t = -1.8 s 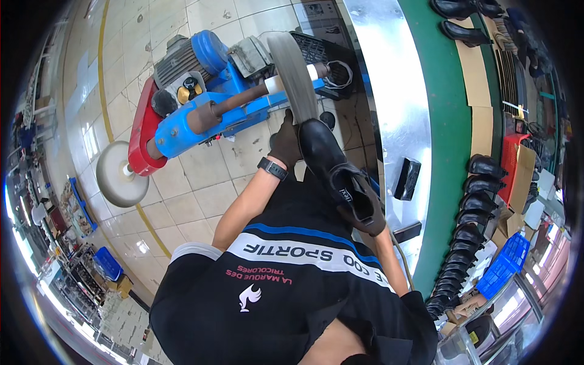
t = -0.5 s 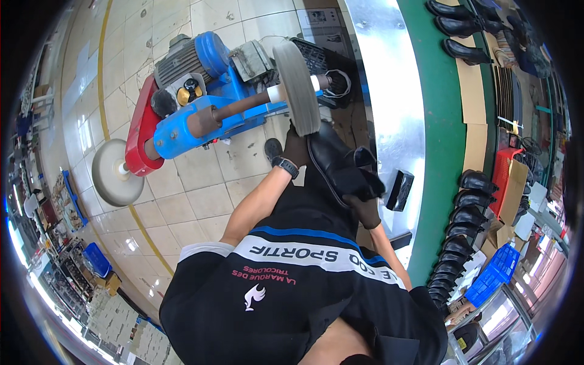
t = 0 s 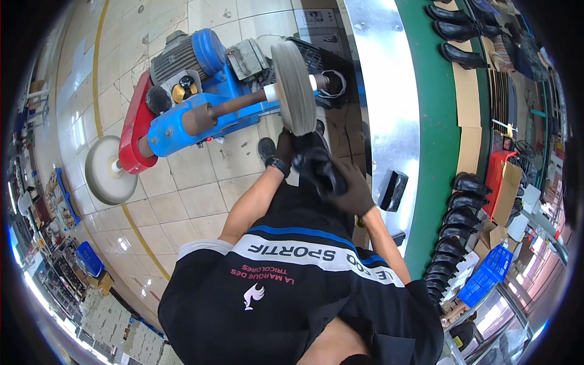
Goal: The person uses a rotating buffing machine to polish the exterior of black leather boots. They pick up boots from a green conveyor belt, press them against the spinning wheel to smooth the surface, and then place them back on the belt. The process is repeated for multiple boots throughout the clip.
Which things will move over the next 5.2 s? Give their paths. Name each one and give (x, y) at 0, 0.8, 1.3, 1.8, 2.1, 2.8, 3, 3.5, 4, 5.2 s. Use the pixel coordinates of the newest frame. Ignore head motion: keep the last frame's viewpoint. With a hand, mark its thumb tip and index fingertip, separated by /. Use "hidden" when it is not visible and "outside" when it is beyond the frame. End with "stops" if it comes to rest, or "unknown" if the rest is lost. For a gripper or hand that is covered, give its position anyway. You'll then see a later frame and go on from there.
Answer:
black leather ankle boot: (317, 164) (294, 144) (309, 150) (308, 155) (315, 153) (315, 151) (305, 144) (304, 160) (317, 168) (303, 157)
left hand: (296, 128)/(310, 124) (256, 122)/(255, 125) (304, 107)/(298, 109) (328, 110)/(321, 115) (355, 114)/(345, 117) (287, 115)/(298, 118) (285, 108)/(299, 109) (285, 157)/(277, 145) (304, 146)/(300, 128) (276, 141)/(283, 142)
right hand: (329, 191)/(333, 155) (329, 132)/(319, 139) (321, 152)/(308, 152) (299, 171)/(295, 160) (287, 175)/(294, 151) (316, 144)/(306, 141) (304, 135)/(296, 136) (311, 195)/(328, 154) (321, 183)/(325, 162) (324, 150)/(318, 143)

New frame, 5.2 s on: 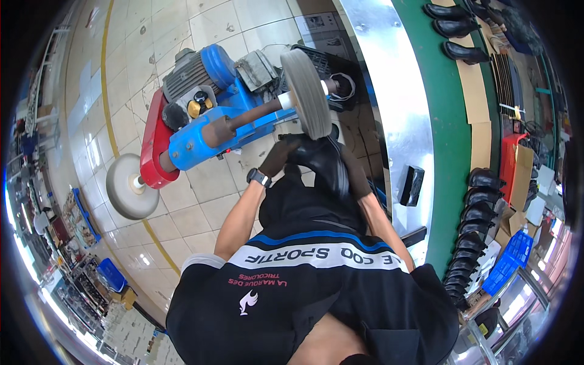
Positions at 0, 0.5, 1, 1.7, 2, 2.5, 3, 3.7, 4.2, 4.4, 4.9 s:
black leather ankle boot: (321, 161) (301, 150) (295, 160) (377, 175) (415, 156) (463, 162) (442, 155) (380, 162) (359, 139) (362, 144) (350, 144)
left hand: (294, 147)/(301, 147) (286, 147)/(292, 139) (283, 164)/(283, 157) (353, 179)/(365, 158) (446, 167)/(470, 166) (523, 171)/(524, 173) (508, 152)/(518, 156) (337, 160)/(340, 154) (316, 134)/(326, 133) (319, 134)/(331, 129) (330, 141)/(329, 131)
right hand: (342, 152)/(335, 145) (326, 122)/(305, 127) (318, 117)/(305, 129) (445, 196)/(419, 172) (472, 242)/(458, 201) (475, 203)/(477, 181) (493, 171)/(487, 143) (401, 183)/(408, 153) (371, 145)/(371, 138) (375, 151)/(375, 139) (362, 148)/(364, 128)

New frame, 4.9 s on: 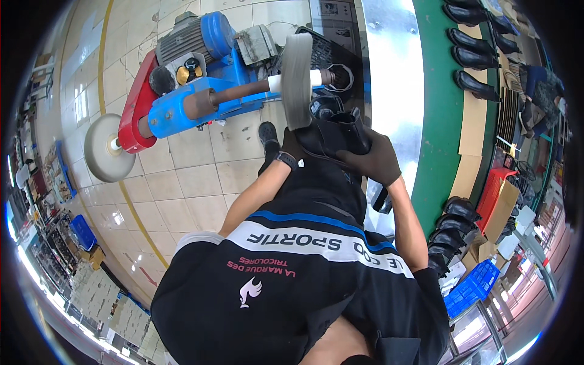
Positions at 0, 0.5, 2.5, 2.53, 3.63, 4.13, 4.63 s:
black leather ankle boot: (334, 139) (338, 148) (467, 200) stops
black leather ankle boot: (476, 86) (476, 86) (466, 78) (465, 78) (343, 194) (328, 166) (317, 142)
left hand: (314, 131)/(315, 121) (321, 148)/(321, 134) (387, 104)/(386, 97) (384, 103)/(382, 97) (312, 151)/(331, 151) (287, 105)/(312, 110) (294, 88)/(309, 91)
right hand: (343, 149)/(350, 128) (355, 173)/(365, 146) (476, 75)/(478, 100) (475, 76)/(477, 99) (358, 236)/(359, 189) (320, 188)/(324, 174) (313, 147)/(308, 144)

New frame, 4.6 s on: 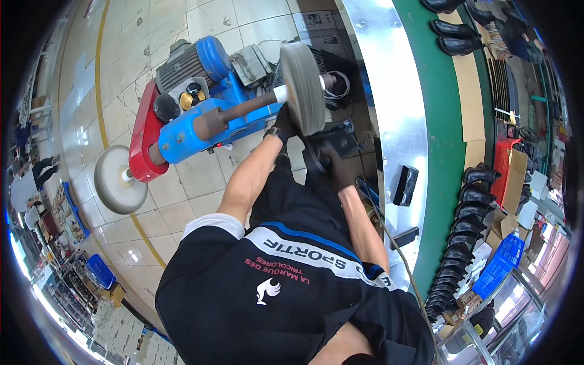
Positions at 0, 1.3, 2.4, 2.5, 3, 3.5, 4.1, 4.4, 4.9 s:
black leather ankle boot: (327, 146) (340, 154) (342, 137) (340, 142) (321, 149) (322, 163) (339, 163) (335, 160) (325, 160)
left hand: (294, 99)/(309, 99) (294, 117)/(305, 114) (375, 152)/(377, 148) (377, 196)/(382, 192) (296, 122)/(310, 124) (287, 132)/(301, 133) (309, 148)/(312, 143) (313, 150)/(318, 140) (300, 156)/(308, 151)
right hand: (325, 152)/(318, 150) (348, 167)/(345, 159) (334, 145)/(322, 145) (348, 145)/(334, 146) (324, 133)/(310, 134) (319, 168)/(340, 143) (349, 180)/(346, 159) (360, 165)/(357, 152) (342, 171)/(345, 149)

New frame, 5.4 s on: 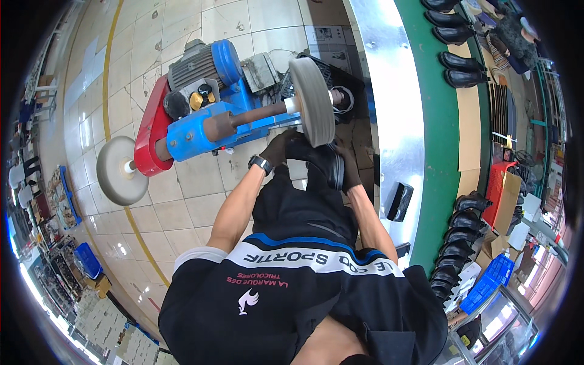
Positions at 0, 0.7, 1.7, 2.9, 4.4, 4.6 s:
black leather ankle boot: (319, 159) (297, 153) (472, 177) (474, 191) stops
black leather ankle boot: (465, 78) (465, 78) (465, 78) (467, 95) (335, 161) (328, 155)
left hand: (298, 130)/(306, 137) (272, 151)/(280, 146) (404, 129)/(402, 140) (346, 153)/(344, 153) (296, 116)/(315, 118) (296, 108)/(313, 110)
right hand: (338, 147)/(327, 146) (302, 157)/(304, 147) (465, 193)/(462, 186) (467, 87)/(461, 89) (340, 166)/(332, 164) (332, 158)/(324, 157)

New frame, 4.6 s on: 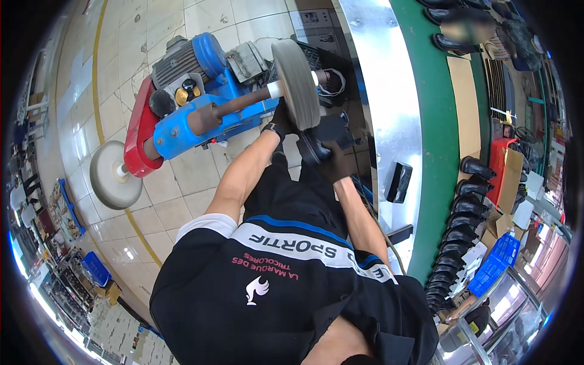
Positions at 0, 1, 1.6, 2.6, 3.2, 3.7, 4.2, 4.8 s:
black leather ankle boot: (321, 139) (304, 174) (296, 171) (291, 170) (296, 174) (314, 177) (328, 157) (323, 171)
black polishing wax block: (399, 182) (394, 175) (358, 158) (319, 133) (362, 134) (397, 169) stops
left hand: (288, 94)/(305, 95) (281, 126)/(299, 132) (270, 127)/(288, 130) (263, 126)/(280, 128) (268, 132)/(286, 138) (297, 135)/(310, 143) (293, 112)/(311, 112) (287, 113)/(314, 124)
right hand: (326, 142)/(317, 141) (384, 183)/(401, 179) (348, 169)/(361, 152) (308, 145)/(322, 125) (349, 143)/(362, 134) (356, 200)/(369, 161) (332, 166)/(326, 163) (321, 195)/(330, 170)

